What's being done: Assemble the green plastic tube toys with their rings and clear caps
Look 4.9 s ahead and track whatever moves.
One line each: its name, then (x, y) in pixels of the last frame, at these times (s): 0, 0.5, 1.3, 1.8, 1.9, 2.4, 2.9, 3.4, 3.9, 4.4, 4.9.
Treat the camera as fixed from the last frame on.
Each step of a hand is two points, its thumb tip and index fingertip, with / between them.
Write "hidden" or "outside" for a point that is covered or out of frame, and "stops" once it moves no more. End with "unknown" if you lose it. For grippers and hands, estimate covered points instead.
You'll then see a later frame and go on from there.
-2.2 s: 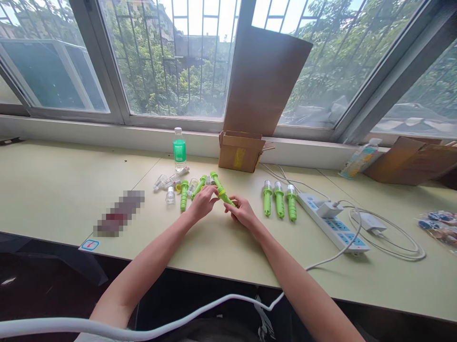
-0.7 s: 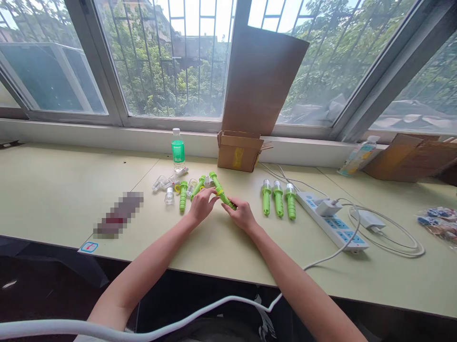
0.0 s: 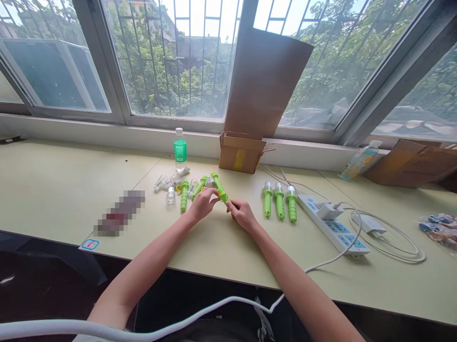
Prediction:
right hand: (227, 203)/(228, 212) (228, 203)/(226, 205) (226, 207)/(226, 204) (226, 205)/(228, 211) (226, 205)/(227, 208) (228, 203)/(225, 206) (227, 204)/(224, 202) stops

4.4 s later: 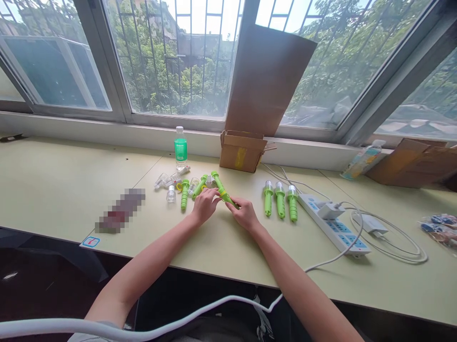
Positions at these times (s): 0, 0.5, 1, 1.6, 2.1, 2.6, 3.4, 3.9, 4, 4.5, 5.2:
green plastic tube: (229, 199) (230, 199) (230, 199) (230, 200) (231, 208) stops

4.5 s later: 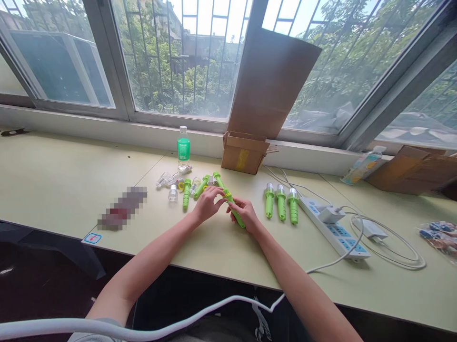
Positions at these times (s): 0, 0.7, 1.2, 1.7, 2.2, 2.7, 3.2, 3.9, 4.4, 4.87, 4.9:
left hand: (226, 200)/(225, 197) (226, 200)/(225, 195) (217, 193)/(219, 186) (217, 194)/(219, 193) (218, 196)/(219, 195) (218, 199)/(221, 199) (220, 198)/(220, 200) (223, 194)/(223, 196) stops

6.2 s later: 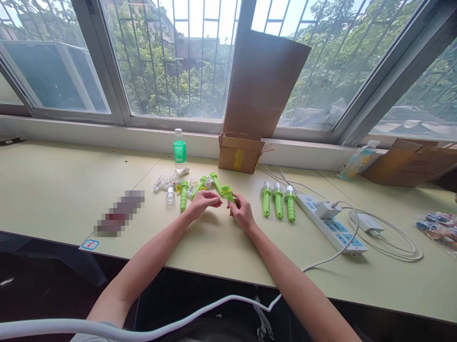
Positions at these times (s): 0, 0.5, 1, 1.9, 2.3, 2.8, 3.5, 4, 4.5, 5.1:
left hand: (221, 199)/(220, 200) (222, 199)/(221, 200) (221, 199)/(220, 200) (221, 198)/(221, 199) (217, 192)/(218, 195) (214, 198)/(213, 200) (210, 195)/(210, 197) (195, 191)/(196, 187) (196, 187)/(193, 182) (188, 185)/(181, 183)

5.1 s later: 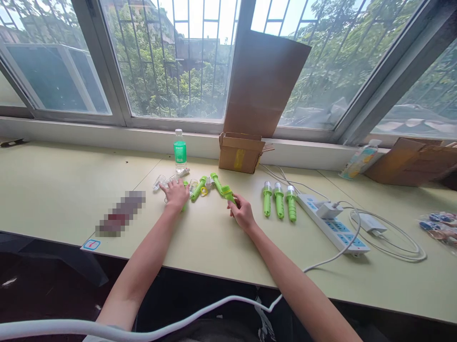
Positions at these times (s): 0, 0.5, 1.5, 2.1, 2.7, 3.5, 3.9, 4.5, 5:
left hand: (188, 185)/(182, 183) (198, 185)/(194, 178) (201, 191)/(209, 188) (210, 188)/(206, 189) (205, 180)/(204, 184) (206, 182)/(203, 185) (210, 184)/(206, 188) (213, 188)/(211, 190) (211, 188)/(210, 190)

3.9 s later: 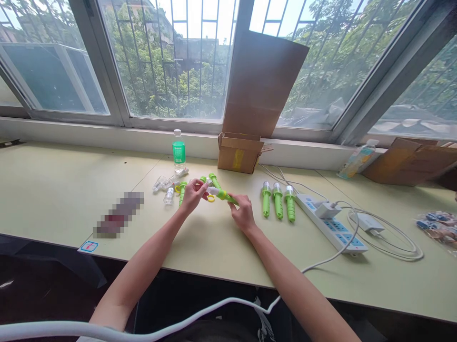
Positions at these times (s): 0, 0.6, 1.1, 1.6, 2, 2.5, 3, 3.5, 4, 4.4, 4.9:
left hand: (209, 185)/(204, 188) (212, 188)/(210, 190) (210, 188)/(209, 190) (212, 190)/(211, 191) (215, 193)/(212, 190) (218, 195)/(216, 190) (209, 192)/(208, 189) (200, 196)/(203, 192) (199, 198)/(200, 193) (202, 199)/(198, 195) (204, 199)/(199, 194)
right hand: (230, 203)/(227, 195) (229, 203)/(226, 196) (228, 206)/(223, 197) (226, 209)/(224, 199) (226, 209)/(225, 198) (229, 206)/(230, 206) stops

